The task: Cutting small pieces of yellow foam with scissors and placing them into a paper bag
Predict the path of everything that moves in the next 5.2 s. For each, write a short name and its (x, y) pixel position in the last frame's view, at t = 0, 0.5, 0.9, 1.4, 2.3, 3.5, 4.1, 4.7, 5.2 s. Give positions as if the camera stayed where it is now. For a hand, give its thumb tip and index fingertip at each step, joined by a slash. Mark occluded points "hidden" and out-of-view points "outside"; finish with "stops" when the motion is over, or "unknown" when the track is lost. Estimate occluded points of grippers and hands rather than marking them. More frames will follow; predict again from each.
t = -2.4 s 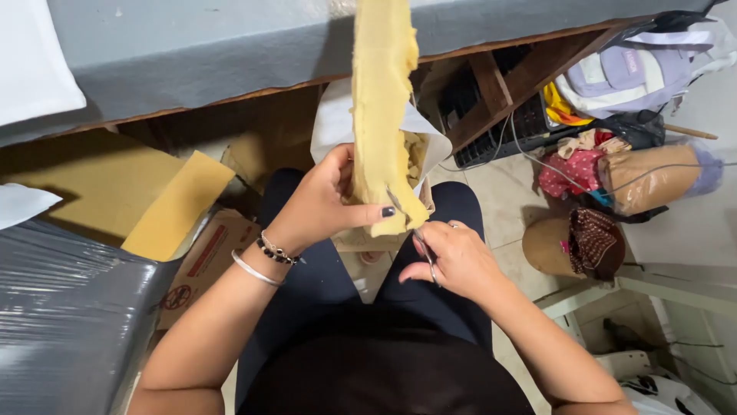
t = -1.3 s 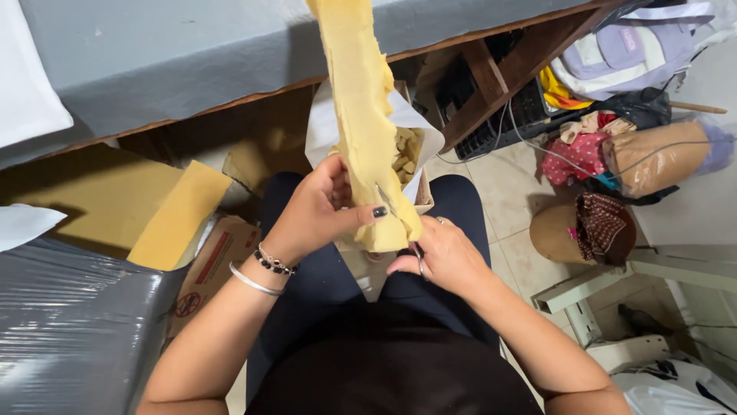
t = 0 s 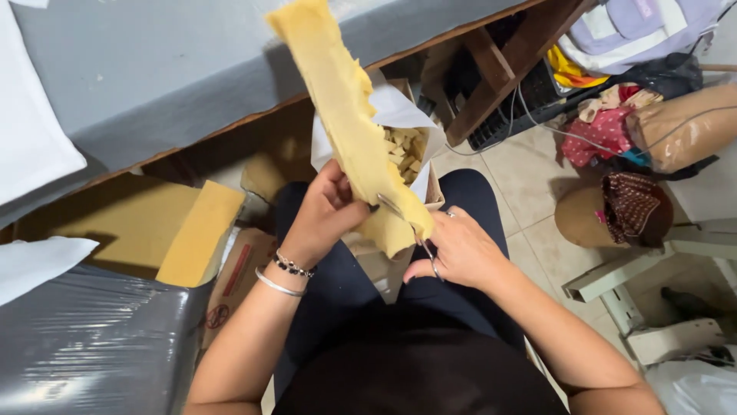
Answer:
metal scissors: (416, 234) (410, 229) (405, 231) (408, 220) (397, 222) (407, 244) (385, 212) (389, 211) (407, 235)
long yellow foam strip: (349, 127) (353, 126) (343, 139) (365, 136) (355, 150) (357, 184) (363, 172) (369, 185) (368, 176)
left hand: (376, 204)/(370, 166) (383, 200)/(371, 168) (392, 218)/(386, 180) (391, 215)/(378, 169) (382, 205)/(377, 187) (377, 210)/(371, 200) (379, 198)/(372, 188) (391, 212)/(388, 204) (382, 202)/(376, 191)
right hand: (407, 285)/(421, 242) (403, 276)/(422, 256) (392, 278)/(413, 238) (394, 260)/(427, 249) (394, 272)/(414, 243) (400, 302)/(404, 234) (392, 286)/(416, 249) (395, 282)/(410, 242) (400, 296)/(408, 241)

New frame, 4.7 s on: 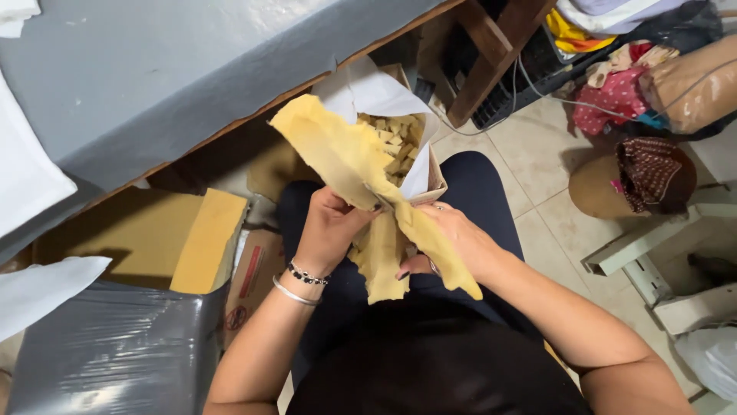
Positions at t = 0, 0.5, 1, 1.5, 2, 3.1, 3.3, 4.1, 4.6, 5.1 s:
metal scissors: (387, 205) (407, 228) (405, 224) (416, 234) (481, 238) (463, 96) (496, 80) (558, 105) (491, 124) (426, 179)
long yellow foam strip: (362, 181) (360, 172) (363, 170) (348, 159) (307, 153) (435, 51) (466, 27) outside (113, 54) hidden
short yellow foam piece: hidden hidden hidden hidden hidden hidden hidden (467, 145) (420, 150) (346, 156)
left hand: (387, 207)/(383, 199) (377, 197)/(370, 187) (381, 190)/(377, 188) (361, 173)/(352, 165) (325, 172)/(311, 146) (442, 97)/(416, 75) (460, 78)/(437, 57) outside (404, 176)/(381, 127) (331, 163)/(337, 154)
right hand: (399, 277)/(411, 234) (403, 290)/(409, 233) (400, 278)/(416, 254) (412, 295)/(428, 257) (488, 303)/(480, 269) (425, 137)/(434, 145) (446, 125)/(449, 135) (495, 128)/(497, 138) (452, 135)/(453, 145) (423, 218)/(415, 220)

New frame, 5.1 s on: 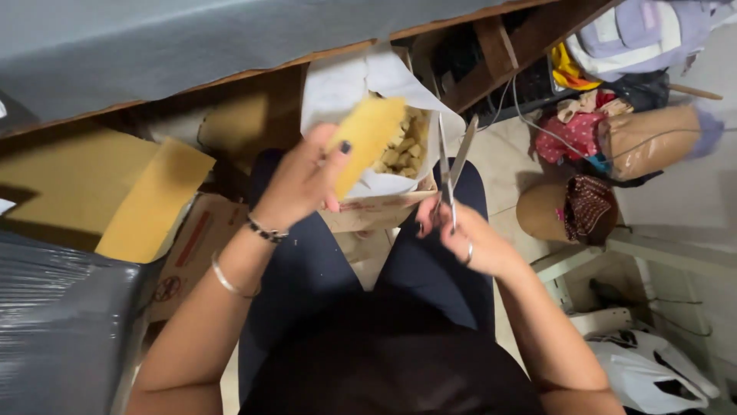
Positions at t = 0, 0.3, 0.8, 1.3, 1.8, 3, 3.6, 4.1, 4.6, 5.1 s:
metal scissors: (448, 187) (450, 208) (414, 196) (424, 185) (411, 188) (422, 186) stops
short yellow foam piece: (364, 141) (386, 145) (375, 159) (350, 148) (360, 160) (368, 158) (369, 155) (364, 152) (357, 150) (361, 147)
left hand: (350, 146)/(352, 136) (364, 149)/(365, 131) (358, 160)/(360, 161) (337, 161)/(330, 152) (356, 175)/(346, 153) (367, 149)/(365, 139) (355, 161)/(357, 150) (354, 164)/(348, 143) (348, 153)/(350, 133) (346, 155)/(353, 133)
right hand: (444, 229)/(419, 225) (443, 261)/(421, 235) (400, 232)/(402, 232) (417, 216)/(423, 231) (397, 224)/(409, 237) (420, 225)/(437, 225) (415, 223)/(433, 237) (424, 215)/(426, 240) (431, 215)/(443, 239) (424, 225)/(444, 244)

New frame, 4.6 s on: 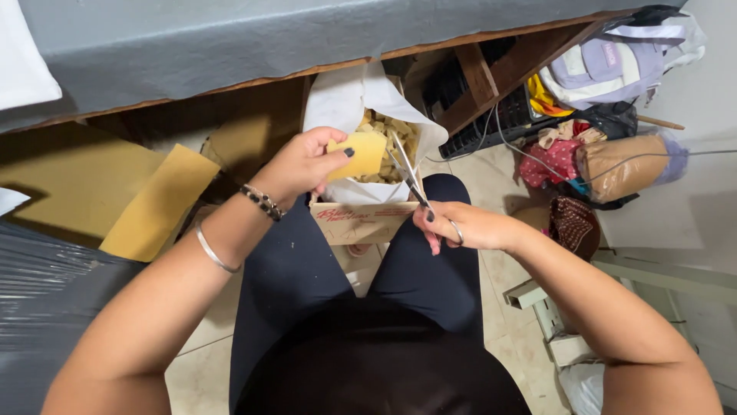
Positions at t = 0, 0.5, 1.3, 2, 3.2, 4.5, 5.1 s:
metal scissors: (416, 189) (412, 191) (411, 193) (401, 188) (404, 196) (465, 224) (469, 249)
long yellow foam strip: hidden hidden hidden outside outside outside (311, 142)
short yellow foam piece: (355, 156) (358, 154) (366, 153) (373, 159) (382, 164) hidden hidden
left hand: (346, 157)/(349, 141) (344, 160)/(351, 142) (351, 160)/(346, 142) (373, 168)/(360, 157) (370, 169)/(353, 139) outside (323, 144)/(350, 129)
right hand: (420, 212)/(432, 236) (414, 222)/(432, 242) (411, 222)/(424, 243) (397, 216)/(417, 238) (408, 229)/(428, 243) (450, 263)/(439, 258) (481, 295)/(445, 281)

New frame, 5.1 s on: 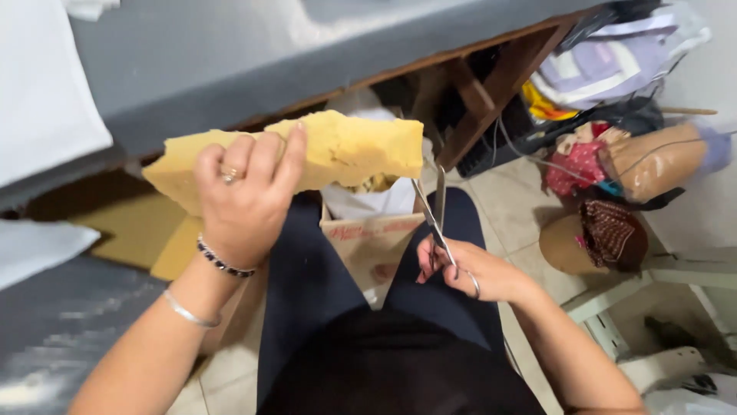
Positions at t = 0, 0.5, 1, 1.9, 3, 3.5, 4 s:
metal scissors: (439, 232) (385, 208) (387, 197) (392, 194) (396, 199) (411, 200) (398, 194)
long yellow foam strip: (294, 156) (291, 205) (290, 188) (277, 184) (302, 200) (296, 204) (312, 199)
left hand: (275, 142)/(297, 129) (272, 201)/(283, 187) (265, 175)/(279, 165) (255, 167)/(278, 161) (292, 216)/(288, 196) (287, 217)/(281, 204) (298, 211)/(296, 190)
right hand: (446, 268)/(427, 267) (379, 234)/(391, 253) (381, 222)/(402, 239) (386, 212)/(415, 230) (386, 216)/(412, 234) (400, 237)/(420, 215) (394, 223)/(418, 222)

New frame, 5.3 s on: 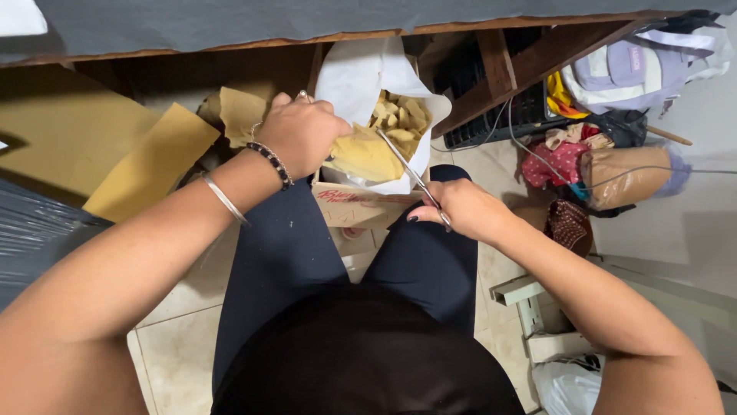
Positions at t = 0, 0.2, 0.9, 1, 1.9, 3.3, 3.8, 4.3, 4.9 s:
metal scissors: (417, 181) (432, 175) (419, 180) (418, 181) (418, 186) (421, 191) (418, 183) (423, 185) (416, 192)
long yellow foam strip: (322, 148) (327, 144) (320, 148) (317, 150) (309, 181) (302, 176) (315, 164) (306, 157) (315, 157)
left hand: (329, 142)/(338, 145) (323, 142)/(330, 144) (316, 151)/(325, 141) (313, 152)/(323, 142) (325, 175)/(323, 164) (317, 170)/(315, 161) (329, 159)/(337, 150) (321, 159)/(328, 145) (327, 155)/(336, 144)
right hand: (413, 217)/(437, 212) (427, 207)/(441, 208) (416, 213)/(440, 208) (416, 216)/(440, 214) (409, 210)/(426, 221) (418, 221)/(432, 234) (403, 219)/(428, 213) (419, 216)/(435, 229) (404, 215)/(420, 225)

